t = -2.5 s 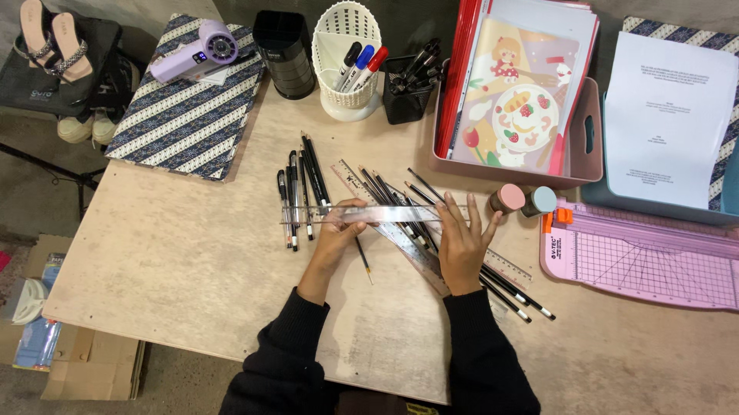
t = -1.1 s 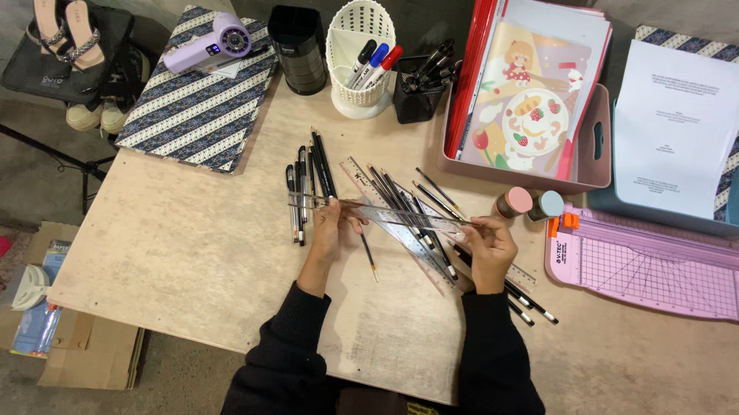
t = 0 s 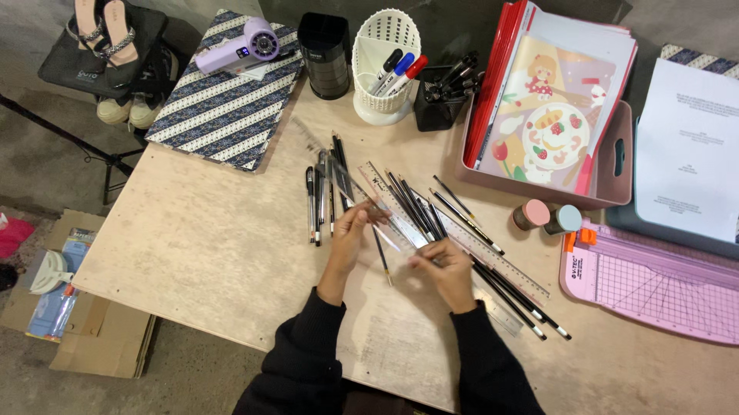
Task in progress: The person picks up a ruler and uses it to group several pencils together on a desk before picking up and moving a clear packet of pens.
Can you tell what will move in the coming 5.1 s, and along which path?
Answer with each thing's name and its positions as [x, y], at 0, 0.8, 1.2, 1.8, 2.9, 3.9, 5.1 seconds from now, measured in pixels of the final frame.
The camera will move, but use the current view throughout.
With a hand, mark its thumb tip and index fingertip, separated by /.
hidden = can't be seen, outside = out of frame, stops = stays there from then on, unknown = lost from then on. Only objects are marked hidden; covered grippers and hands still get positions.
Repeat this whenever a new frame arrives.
clear plastic ruler: [356, 194] [429, 152] outside outside [415, 27] stops
clear plastic ruler with black logo: [404, 225] [404, 225] [404, 225] [404, 225] [404, 225] [404, 225] [377, 231]
left hand: [366, 211]/[378, 199] [371, 216]/[384, 212] [351, 196]/[361, 192] [331, 183]/[345, 181] [420, 203]/[422, 199] [394, 248]/[396, 229] [355, 236]/[354, 202]
right hand: [417, 256]/[425, 255] [421, 158]/[416, 162] outside outside [308, 324]/[291, 319] [418, 265]/[432, 252] [430, 264]/[431, 270]

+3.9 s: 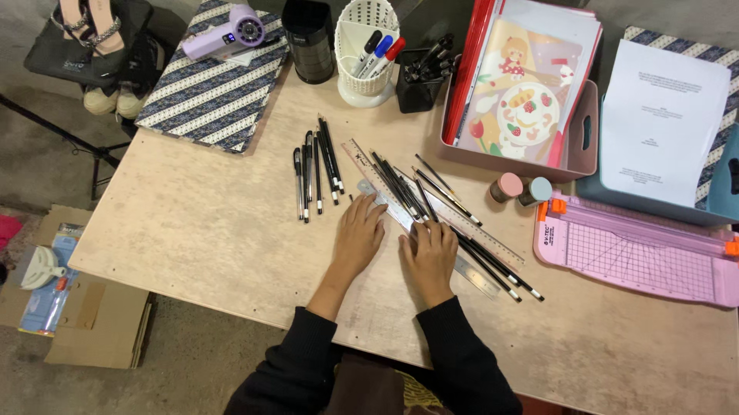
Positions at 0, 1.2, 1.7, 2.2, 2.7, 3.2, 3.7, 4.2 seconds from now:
clear plastic ruler with black logo: [389, 205] [365, 212] [356, 204] [388, 214] [408, 211] [426, 217] [428, 201] [432, 219]
left hand: [381, 224]/[382, 206] [342, 211]/[341, 180] [327, 195]/[333, 185] [349, 205]/[364, 193] [346, 198]/[356, 193] [340, 196]/[351, 183] [339, 192]/[351, 180] [350, 200]/[368, 192]
right hand: [403, 238]/[416, 225] [415, 237]/[416, 243] [437, 233]/[442, 226] [470, 224]/[476, 215] [475, 224]/[477, 218] [490, 226]/[493, 215] [491, 225]/[523, 214] [371, 245]/[381, 211]

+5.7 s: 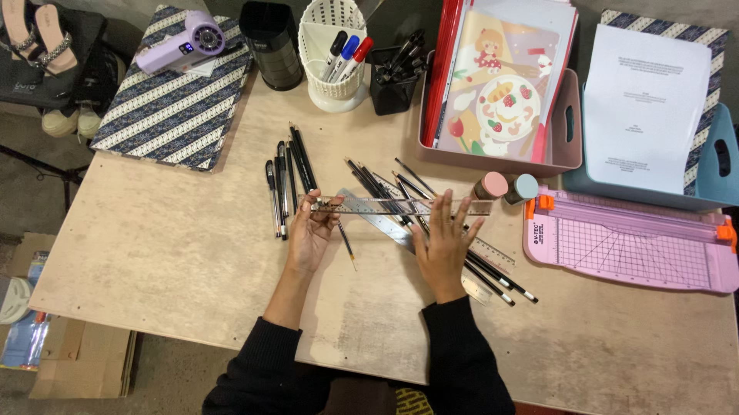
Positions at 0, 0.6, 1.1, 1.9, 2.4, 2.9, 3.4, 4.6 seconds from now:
clear plastic ruler with black logo: [401, 206] [398, 204] [384, 216] [363, 214] [364, 209] [357, 208] [362, 208] [372, 229]
left hand: [305, 202]/[318, 194] [303, 199]/[316, 190] [337, 209]/[347, 200] [314, 203]/[327, 205] [316, 205]/[328, 200] [308, 204]/[322, 201] [311, 204]/[323, 201] [340, 228]/[340, 217]
right hand: [412, 226]/[440, 196] [452, 217]/[478, 193] [447, 223]/[457, 226] [418, 223]/[439, 193] [368, 245]/[373, 212] [423, 217]/[455, 189] [377, 243]/[402, 217] [426, 225]/[429, 229]

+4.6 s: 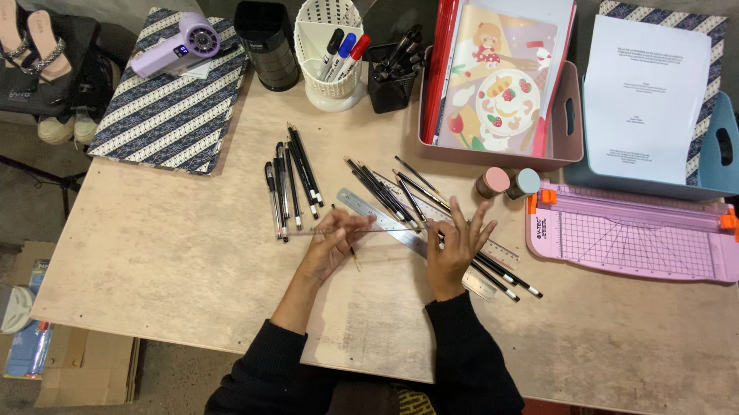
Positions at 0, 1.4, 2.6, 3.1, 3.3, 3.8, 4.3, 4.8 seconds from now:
clear plastic ruler with black logo: [379, 231] [388, 221] [376, 219] [400, 221] [407, 221] [414, 221] [377, 234] [423, 251]
left hand: [347, 230]/[347, 219] [350, 224]/[350, 213] [336, 212]/[347, 199] [343, 218]/[354, 205] [333, 214]/[342, 197] [316, 213]/[304, 185] [365, 246]/[365, 222] [367, 264]/[378, 236]
right hand: [433, 225]/[436, 229] [382, 242]/[396, 213] [426, 226]/[427, 215] [429, 227]/[426, 212] [441, 227]/[441, 213] [430, 232]/[445, 216] [412, 245]/[442, 216] [488, 245]/[471, 239]

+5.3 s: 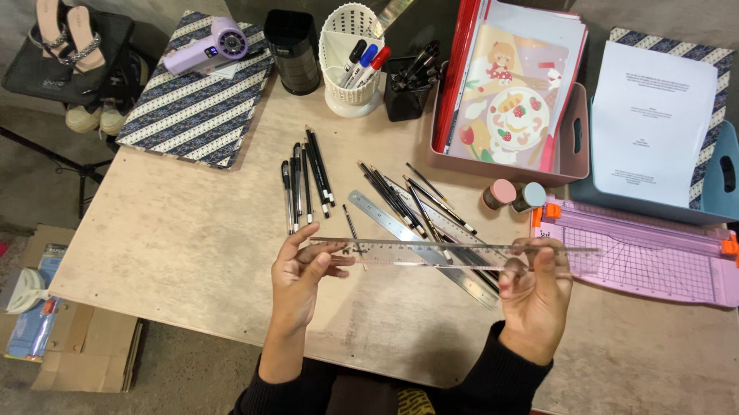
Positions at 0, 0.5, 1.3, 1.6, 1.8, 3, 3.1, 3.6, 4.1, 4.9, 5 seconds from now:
clear plastic ruler with black logo: [456, 255] [456, 255] [444, 251] [479, 265] [479, 273] [358, 214] [386, 166] [417, 139] outside outside outside
left hand: [324, 254]/[318, 227] [327, 246]/[327, 224] [393, 247]/[423, 235] [369, 268]/[377, 252] [358, 274]/[358, 260] [374, 231]/[382, 219] [386, 237]/[397, 226] [386, 214]/[395, 210] [319, 204]/[325, 205] [314, 174]/[319, 174] [314, 167]/[319, 167]
right hand: [549, 253]/[535, 247] [549, 262]/[541, 254] [521, 255]/[510, 247] [550, 272]/[535, 266] [565, 284]/[536, 278] [391, 274]/[396, 261] [382, 286]/[389, 239] [418, 152]/[416, 142] outside outside outside

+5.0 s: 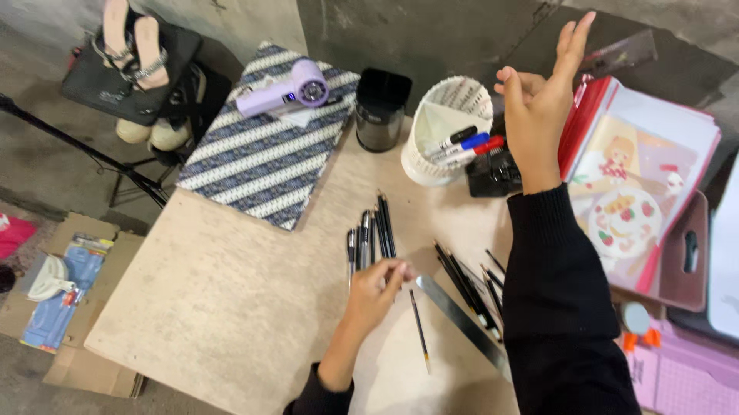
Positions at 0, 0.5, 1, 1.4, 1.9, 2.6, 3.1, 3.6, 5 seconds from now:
clear plastic ruler with fine markings: [544, 341] [544, 341] [544, 341] [544, 341] [538, 350] [538, 347] [543, 343] [519, 358] [551, 339]
steel ruler: [465, 326] [465, 326] [482, 334] [491, 361] [526, 400] stops
bunch of black pencils: [466, 288] [466, 288] [466, 288] [466, 288] [474, 328] [468, 334] [467, 341] [472, 346] [472, 346]
left hand: [403, 267]/[406, 264] [438, 271]/[437, 267] [484, 349]/[488, 335] [474, 341]/[473, 333] [487, 355]/[494, 342] [488, 359]/[492, 347] [486, 358]/[494, 349] [454, 352]/[441, 315] [431, 337]/[441, 317]
right hand: [517, 81]/[591, 28] [529, 280]/[530, 273] [520, 332]/[530, 320] [530, 347]/[546, 343] [514, 356]/[541, 357] [521, 357]/[536, 348] [534, 342]/[539, 341] [525, 371]/[527, 372] [501, 359]/[521, 345]

